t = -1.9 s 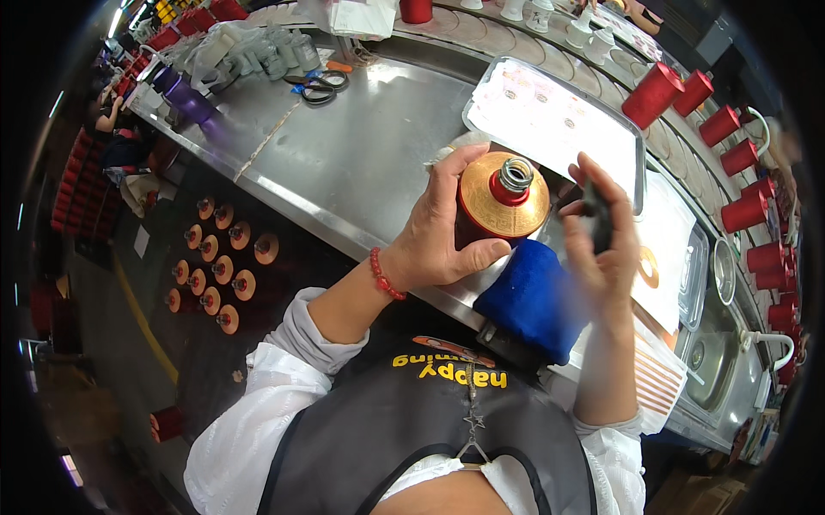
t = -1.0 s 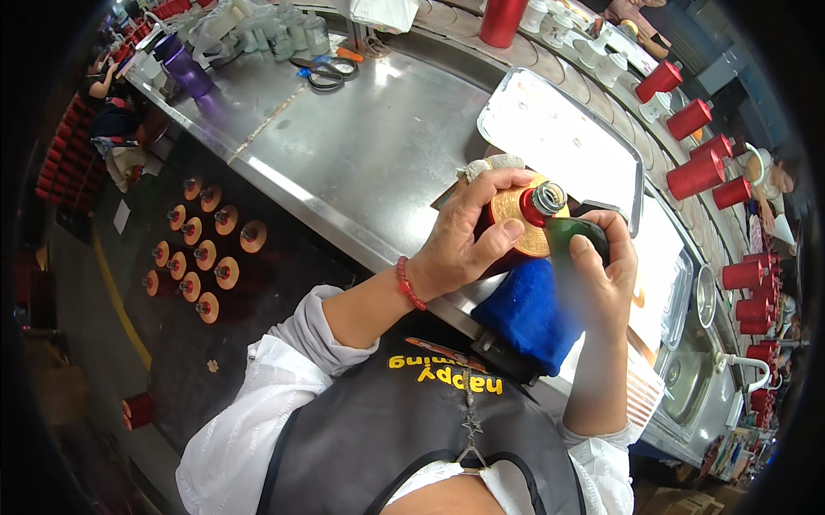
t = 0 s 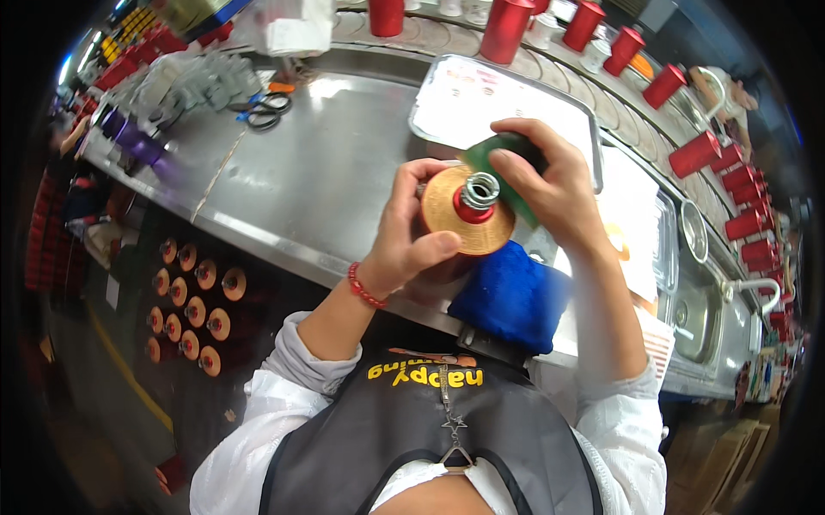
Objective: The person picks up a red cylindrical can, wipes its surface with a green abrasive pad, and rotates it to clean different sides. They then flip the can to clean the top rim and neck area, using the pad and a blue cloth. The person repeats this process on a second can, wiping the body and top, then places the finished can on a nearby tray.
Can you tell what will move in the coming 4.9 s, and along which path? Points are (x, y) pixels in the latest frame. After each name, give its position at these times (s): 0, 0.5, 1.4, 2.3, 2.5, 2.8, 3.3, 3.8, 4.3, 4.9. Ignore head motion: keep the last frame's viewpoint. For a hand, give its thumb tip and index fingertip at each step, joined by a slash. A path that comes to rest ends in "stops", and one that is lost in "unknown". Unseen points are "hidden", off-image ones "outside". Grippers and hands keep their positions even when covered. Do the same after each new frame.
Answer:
green scraper with dark grip: (505, 167) (513, 155) (480, 161) (486, 155) (491, 149) (475, 167) (484, 146) (475, 156) (470, 148) (479, 144)
left hand: (458, 237)/(447, 165) (460, 255)/(422, 162) (458, 260)/(430, 168) (444, 275)/(423, 164) (457, 271)/(431, 174) (451, 266)/(434, 175) (448, 265)/(442, 176) (446, 264)/(443, 175) (433, 259)/(442, 174) (443, 259)/(432, 174)
right hand: (509, 147)/(512, 122) (500, 154)/(507, 131) (484, 149)/(490, 128) (475, 155)/(477, 134) (479, 154)/(482, 132) (477, 155)/(475, 138) (474, 149)/(475, 131) (473, 145)/(475, 130) (467, 142)/(467, 124) (468, 148)/(466, 128)

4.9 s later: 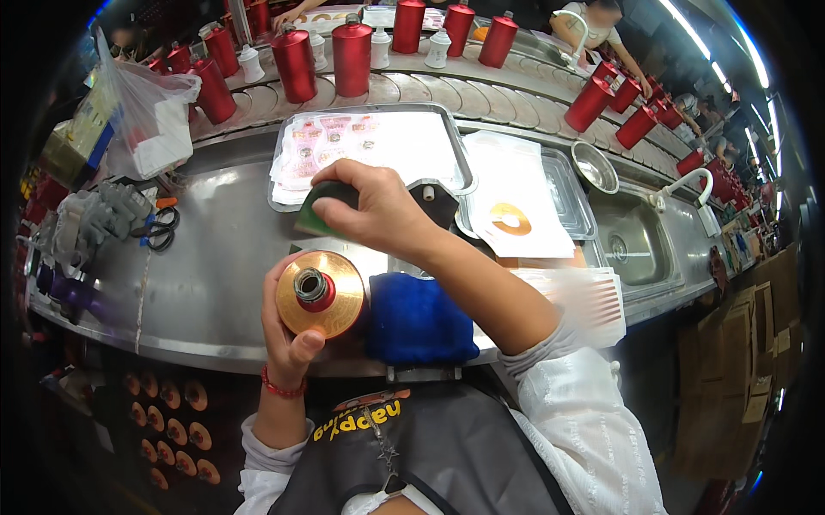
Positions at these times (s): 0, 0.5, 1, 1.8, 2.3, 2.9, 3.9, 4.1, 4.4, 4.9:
red bottle with gold shoulder: (325, 299) (320, 297) (306, 291) (282, 285) (274, 283) (278, 266) (278, 256) (280, 264) (286, 267) (282, 243)
green scraper with dark grip: (325, 210) (323, 222) (308, 211) (272, 221) (249, 218) (331, 204) (327, 230) (318, 207) (267, 202) (311, 261)
left hand: (318, 334)/(299, 251) (313, 324)/(310, 245) (316, 329)/(292, 243) (279, 314)/(279, 244) (263, 305)/(280, 235) (263, 297)/(278, 225) (319, 282)/(247, 236) (319, 292)/(249, 243) (323, 299)/(255, 244) (316, 279)/(241, 215)
right hand: (313, 219)/(310, 199) (312, 210)/(311, 191) (293, 211)/(292, 195) (263, 211)/(259, 197) (238, 226)/(229, 213) (317, 200)/(328, 186) (313, 227)/(324, 219) (300, 208)/(310, 201) (252, 205)/(263, 196) (323, 277)/(304, 251)

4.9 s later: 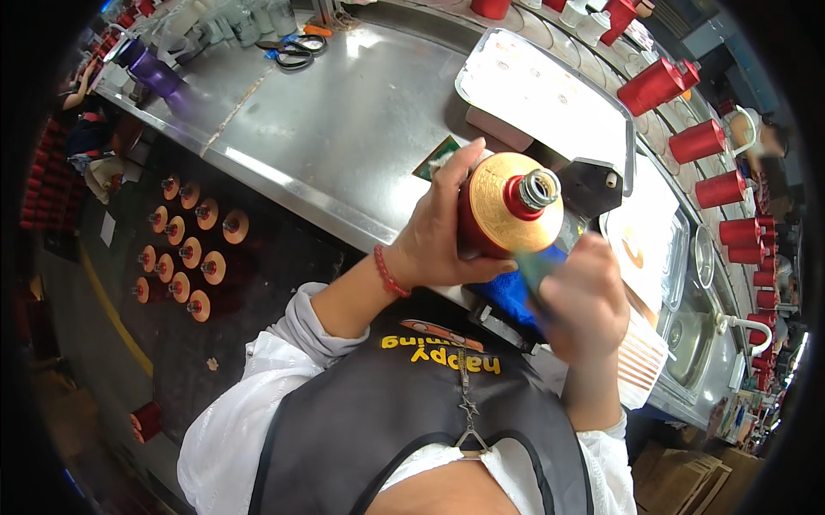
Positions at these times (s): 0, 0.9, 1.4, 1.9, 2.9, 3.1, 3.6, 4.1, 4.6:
red bottle with gold shoulder: (504, 210) (545, 289) (568, 279) (568, 268) (567, 287) (567, 288) (565, 283) (565, 280) (572, 281)
green scraper with dark grip: (541, 277) (586, 322) hidden hidden hidden hidden hidden hidden hidden
printed 1698 label decal: hidden hidden hidden (563, 99) (580, 311) (572, 297) (566, 300) (566, 296) (575, 290)
left hand: (509, 268)/(474, 139) (603, 255)/(580, 206) (608, 248)/(574, 194) (590, 251)/(569, 196) (520, 356)/(549, 255) (547, 347)/(559, 245) (591, 264)/(592, 225) (594, 241)/(590, 230) (574, 309)/(603, 247)
right hand: (534, 292)/(554, 274) (582, 313)/(599, 270) (647, 183)/(636, 164) (570, 70)/(577, 67) (633, 267)/(652, 269) (606, 237)/(624, 242) (603, 237)/(612, 242) (605, 249)/(612, 251) (618, 242)/(624, 242)

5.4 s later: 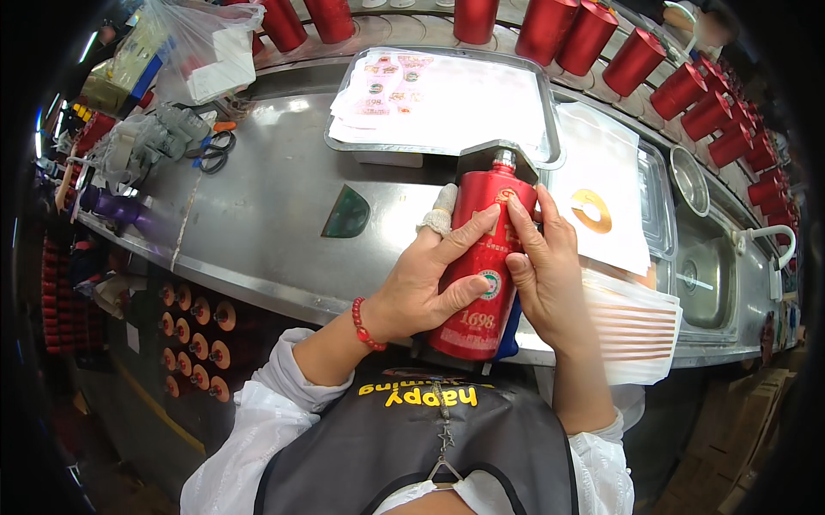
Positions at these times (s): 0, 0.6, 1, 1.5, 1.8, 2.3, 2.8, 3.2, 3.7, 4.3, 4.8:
green scraper with dark grip: hidden hidden hidden hidden hidden hidden hidden hidden hidden (548, 289) (537, 249)
left hand: (486, 289)/(486, 207) (487, 294)/(489, 211) (485, 288)/(491, 214) (475, 324)/(499, 222) (477, 330)/(503, 226) (468, 334)/(482, 227) (471, 328)/(491, 230) (465, 343)/(497, 229) (459, 347)/(497, 229) (478, 315)/(514, 231) (464, 347)/(443, 247)
right hand: (505, 252)/(511, 203) (510, 256)/(518, 204) (508, 261)/(512, 211) (499, 290)/(516, 227) (500, 291)/(520, 222) (502, 303)/(523, 229) (501, 300)/(515, 235) (492, 332)/(521, 234) (487, 351)/(527, 227) (542, 306)/(553, 272) (534, 235)/(539, 216)

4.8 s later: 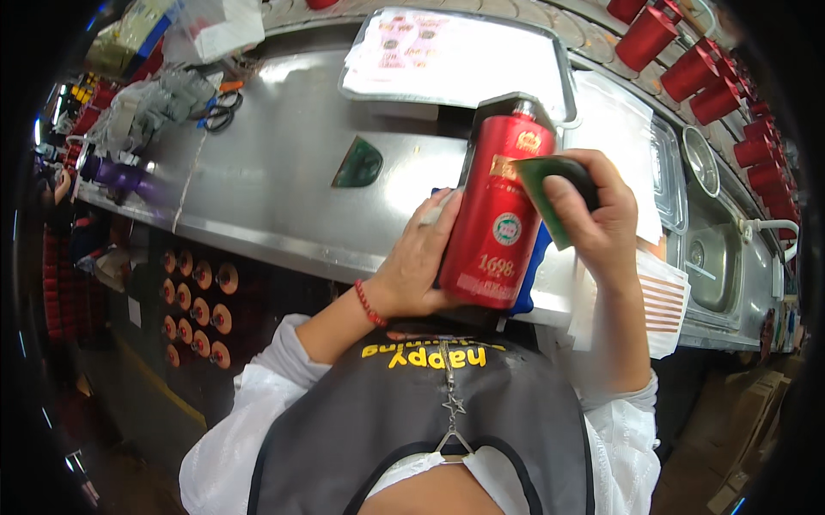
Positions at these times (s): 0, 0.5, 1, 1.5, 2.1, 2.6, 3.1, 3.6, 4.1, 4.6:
green scraper with dark grip: (556, 193) (522, 267) (552, 212) (581, 176) (557, 270) (503, 272) (552, 156) (558, 134) (518, 286) (464, 314)
printed 1698 label decal: (508, 218) (521, 201) (516, 214) (516, 216) (515, 208) (508, 206) (535, 219) (539, 218) (528, 214) (537, 220)
left hand: (476, 299)/(458, 192) (493, 291)/(465, 187) (475, 286)/(498, 205) (503, 172)/(523, 115) (497, 309)/(470, 189) (491, 296)/(459, 192) (496, 293)/(476, 199) (505, 298)/(471, 193) (499, 297)/(463, 193) (497, 285)/(472, 194)
right hand: (553, 177)/(557, 161) (523, 261)/(522, 244) (547, 220)/(549, 200) (571, 164)/(574, 160) (548, 262)/(559, 250) (538, 257)/(538, 245) (537, 203)/(530, 190) (534, 165)/(538, 144) (516, 287)/(520, 270) (488, 310)/(492, 291)

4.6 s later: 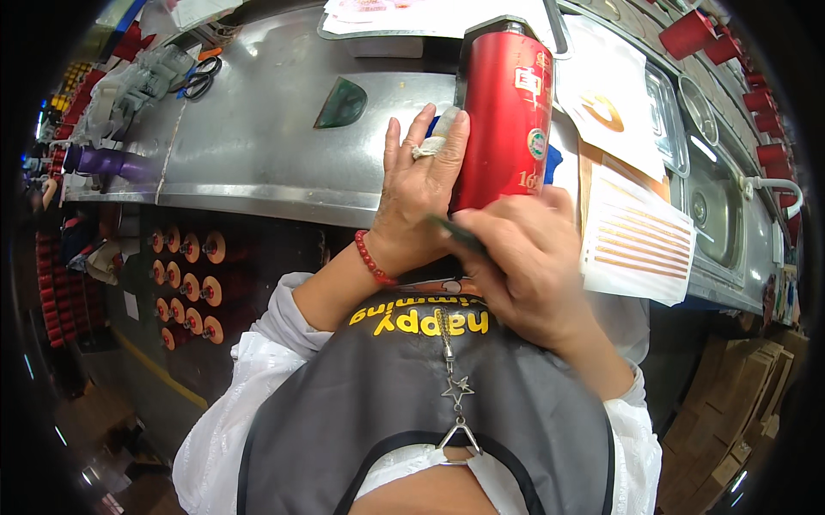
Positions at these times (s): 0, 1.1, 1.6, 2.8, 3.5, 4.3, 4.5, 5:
green scraper with dark grip: (460, 237) (544, 211) (573, 220) hidden hidden hidden hidden hidden
thin gold strip decal: hidden hidden hidden (630, 270) (575, 251) (501, 215) (498, 215) (491, 215)
left hand: (495, 215)/(460, 110) (467, 241)/(494, 217) (511, 253)/(549, 231) (436, 232)/(438, 187) (481, 231)/(515, 196) (469, 209)/(453, 207) (467, 205)/(450, 206) (458, 203)/(447, 205)
right hand: (487, 233)/(490, 205) (548, 193)/(545, 192) (585, 204)/(577, 196) (616, 272)/(624, 260) (593, 270)/(601, 263) (526, 220)/(539, 222) stops

